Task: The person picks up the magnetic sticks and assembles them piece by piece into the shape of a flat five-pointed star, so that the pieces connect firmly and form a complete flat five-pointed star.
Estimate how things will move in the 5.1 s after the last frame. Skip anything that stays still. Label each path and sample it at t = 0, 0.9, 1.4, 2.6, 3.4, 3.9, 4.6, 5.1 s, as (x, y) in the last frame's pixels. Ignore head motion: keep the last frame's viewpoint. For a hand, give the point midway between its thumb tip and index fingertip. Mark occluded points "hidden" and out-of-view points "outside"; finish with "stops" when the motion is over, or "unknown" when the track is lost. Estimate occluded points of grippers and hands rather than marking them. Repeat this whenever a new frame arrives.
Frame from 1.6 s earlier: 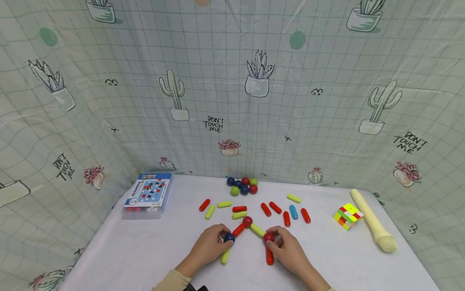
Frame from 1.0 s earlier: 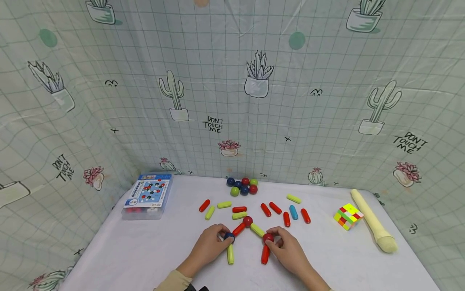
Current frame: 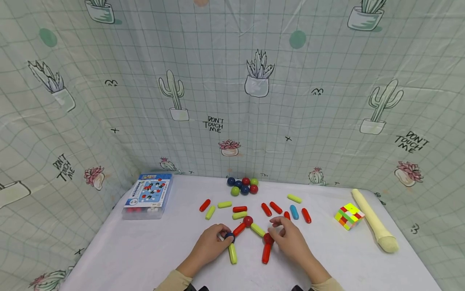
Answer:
red magnetic ball: (254, 189) (254, 188) (253, 192) (257, 224) (245, 263) (238, 267) stops
right hand: (269, 224) (256, 188) (254, 192) (256, 224) (244, 263) (238, 267) (249, 250) (265, 237)

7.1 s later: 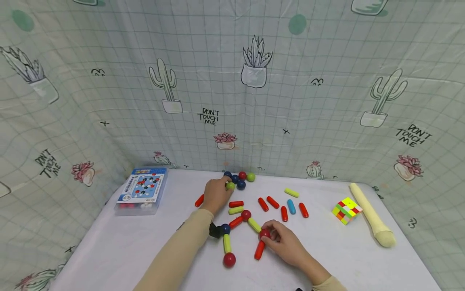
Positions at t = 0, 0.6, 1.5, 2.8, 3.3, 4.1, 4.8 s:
green magnetic ball: (230, 187) (234, 195) (246, 243) (250, 258) (250, 259) (256, 257) (256, 259)
left hand: (233, 185) (238, 194) (250, 242) (254, 256) (231, 223) (227, 224) (227, 224)
right hand: (262, 232) (262, 231) (263, 233) (264, 230) (264, 231) (267, 226) (284, 213)

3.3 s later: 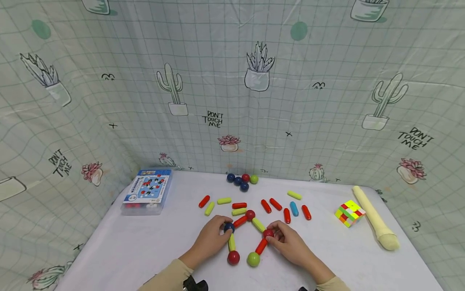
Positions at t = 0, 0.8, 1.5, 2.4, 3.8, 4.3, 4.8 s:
green magnetic ball: (253, 259) (259, 258) (259, 259) (259, 259) (259, 259) (259, 259) (263, 260)
red magnetic stick: (287, 215) (287, 215) (287, 214) (282, 216) (245, 254) (246, 258) (248, 259)
right hand: (267, 232) (270, 227) (287, 215) (282, 217) (244, 253) (247, 257) (267, 228)

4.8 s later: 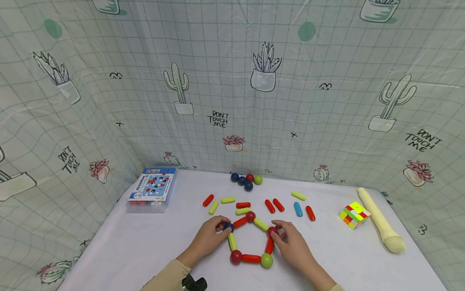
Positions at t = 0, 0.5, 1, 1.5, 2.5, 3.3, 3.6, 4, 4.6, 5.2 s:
red magnetic stick: (310, 213) (310, 213) (310, 213) (310, 213) (310, 213) (310, 213) (310, 213) (310, 213) (310, 212) (310, 223)
left hand: (233, 224) (232, 228) (232, 229) (232, 228) (231, 228) (231, 227) (232, 225) (241, 229) (264, 256) (266, 261)
right hand: (271, 228) (269, 233) (269, 233) (269, 231) (268, 231) (269, 230) (275, 230) (290, 224) (309, 211) (310, 223)

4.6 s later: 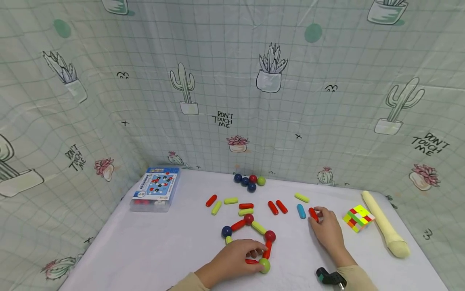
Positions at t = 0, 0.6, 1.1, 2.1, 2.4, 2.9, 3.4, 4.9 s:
red magnetic stick: (314, 214) (314, 226) (293, 247) (279, 264) stops
light blue magnetic stick: (301, 211) (301, 211) (301, 211) (301, 211) (301, 211) (301, 211) (302, 216) (282, 244)
right hand: (313, 213) (314, 225) (292, 247) (280, 255) (292, 237) (304, 212) (302, 217) (283, 243)

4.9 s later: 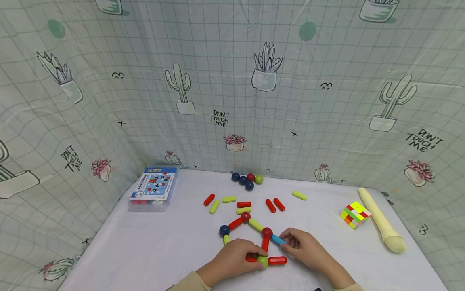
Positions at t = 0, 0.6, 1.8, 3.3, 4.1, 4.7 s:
dark blue magnetic ball: (249, 185) (249, 185) (249, 185) (261, 206) (262, 209) (273, 211)
right hand: (280, 240) (280, 226) (251, 184) (259, 207) (258, 209) (270, 212)

